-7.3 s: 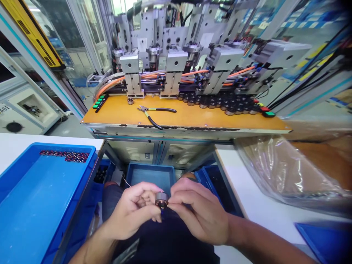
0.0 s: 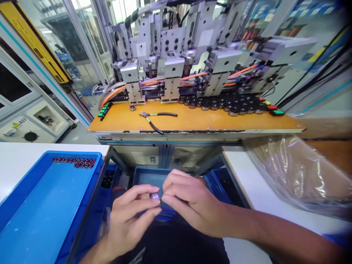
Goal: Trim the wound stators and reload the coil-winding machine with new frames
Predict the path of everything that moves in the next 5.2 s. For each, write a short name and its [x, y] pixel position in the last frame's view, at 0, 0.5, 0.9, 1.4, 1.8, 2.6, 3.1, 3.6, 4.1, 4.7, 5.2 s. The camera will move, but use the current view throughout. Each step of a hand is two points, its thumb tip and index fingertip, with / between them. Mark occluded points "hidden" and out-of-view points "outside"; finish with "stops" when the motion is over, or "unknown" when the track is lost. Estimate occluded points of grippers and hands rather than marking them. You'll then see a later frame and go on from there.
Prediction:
copper-wound stator: [155, 197] [125, 185] [126, 188] [137, 185] [137, 185] [136, 189] [135, 193] [135, 195] [133, 195] [79, 225] [68, 174]
green and black wire cutters: [155, 119] [151, 119] [168, 146] [171, 211] [167, 207] [171, 203] [166, 213] [164, 214] [166, 205] [163, 116] [162, 117]
left hand: [156, 210]/[161, 204] [126, 195]/[126, 190] [128, 195]/[127, 190] [138, 194]/[140, 187] [137, 196]/[139, 188] [136, 199]/[133, 195] [134, 204]/[121, 198] [133, 206]/[122, 202] [132, 206]/[124, 197] [76, 223]/[83, 217] [70, 169]/[69, 167]
right hand: [166, 195]/[171, 209] [146, 129]/[152, 120] [175, 157]/[163, 140] [185, 234]/[163, 196] [176, 229]/[157, 194] [172, 220]/[160, 193] [178, 237]/[158, 199] [172, 238]/[154, 202] [166, 223]/[151, 201] [163, 122]/[163, 114] unknown

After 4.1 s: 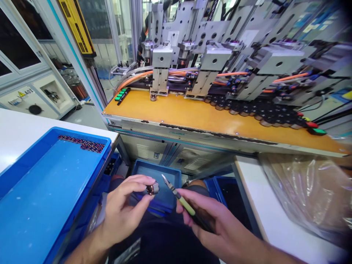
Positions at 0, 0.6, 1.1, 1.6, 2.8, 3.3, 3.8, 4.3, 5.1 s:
copper-wound stator: [152, 188] [86, 207] [72, 153] [75, 150] hidden hidden hidden hidden hidden
copper-wound stator: [153, 97] [153, 97] [153, 97] [153, 97] [148, 94] [153, 174] [159, 183] [159, 189] [168, 196]
green and black wire cutters: [185, 204] [185, 110] [183, 111] [181, 111] [183, 104] [182, 109] stops
left hand: [149, 199]/[146, 189] [83, 204]/[88, 199] [75, 149]/[74, 147] [79, 146]/[77, 144] [155, 88]/[149, 83] [152, 181]/[132, 163] [162, 191]/[143, 162] [163, 196]/[148, 165] [176, 212]/[177, 189]
right hand: [186, 223]/[169, 197] [185, 116]/[185, 107] unknown

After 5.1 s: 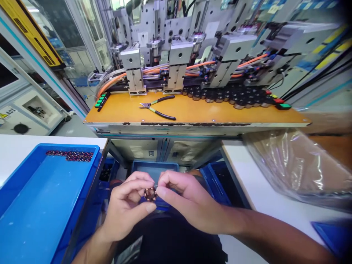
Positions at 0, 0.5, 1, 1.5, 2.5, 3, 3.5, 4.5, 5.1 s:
copper-wound stator: [150, 194] [153, 203] [156, 209] [153, 208] [152, 212] [153, 215] [154, 215] [155, 196] [160, 196]
left hand: [155, 209]/[153, 187] [155, 217]/[155, 195] [155, 227]/[158, 203] [155, 225]/[155, 202] [161, 241]/[157, 208] [153, 246]/[158, 211] [156, 245]/[160, 211] [155, 226]/[150, 211] [158, 206]/[159, 193]
right hand: [157, 187]/[165, 198] [164, 194]/[174, 201] [148, 189]/[159, 197] [157, 202]/[160, 212] [162, 208]/[170, 224] [174, 218]/[161, 219] [166, 224]/[161, 224] [165, 194]/[162, 200] [172, 202]/[170, 206]

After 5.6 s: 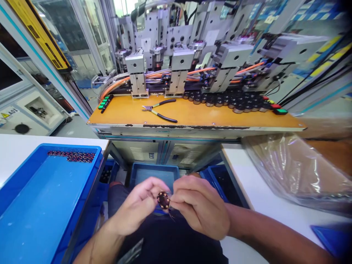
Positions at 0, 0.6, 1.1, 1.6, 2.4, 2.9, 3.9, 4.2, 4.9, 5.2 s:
copper-wound stator: [163, 199] [161, 197] [162, 192] [168, 199] [157, 188] [159, 192] [164, 180] [161, 185] [156, 182] [154, 183]
left hand: [152, 202]/[167, 195] [144, 213]/[141, 185] [161, 200]/[157, 191] [153, 198]/[167, 190] [161, 201]/[152, 187] [162, 205]/[156, 195] [164, 196]/[160, 176] [166, 192]/[162, 176] [158, 188]/[159, 179] [154, 192]/[158, 183]
right hand: [177, 202]/[173, 205] [173, 193]/[170, 198] [176, 195]/[173, 201] [177, 195]/[174, 202] [169, 187]/[170, 195] [166, 191]/[165, 184] [170, 184]/[168, 180] [170, 192]/[165, 188] [171, 179]/[175, 191] [177, 193]/[170, 191]

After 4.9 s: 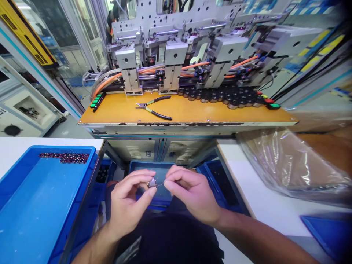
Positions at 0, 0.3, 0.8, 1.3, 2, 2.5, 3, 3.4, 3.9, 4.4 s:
copper-wound stator: [151, 183] [148, 185] [141, 186] [121, 184] [134, 180] [136, 182] [136, 183] [136, 184] [140, 188] [141, 188]
green and black wire cutters: [152, 107] [152, 107] [152, 107] [152, 113] [171, 207] [163, 204] [162, 204] [164, 200] [174, 204] [171, 211]
left hand: [153, 189]/[154, 180] [149, 193]/[153, 184] [141, 195]/[145, 190] [122, 191]/[122, 186] [132, 188]/[135, 182] [135, 191]/[139, 185] [135, 192]/[138, 186] [134, 192]/[138, 187] [138, 199]/[125, 190] [138, 201]/[130, 189]
right hand: [166, 180]/[170, 191] [172, 194]/[164, 193] [151, 161]/[158, 167] [151, 120]/[156, 114] [178, 225]/[163, 194] [174, 226]/[155, 192] [166, 221]/[150, 196] [165, 216]/[152, 197] [185, 228]/[165, 194] [188, 236]/[166, 199]

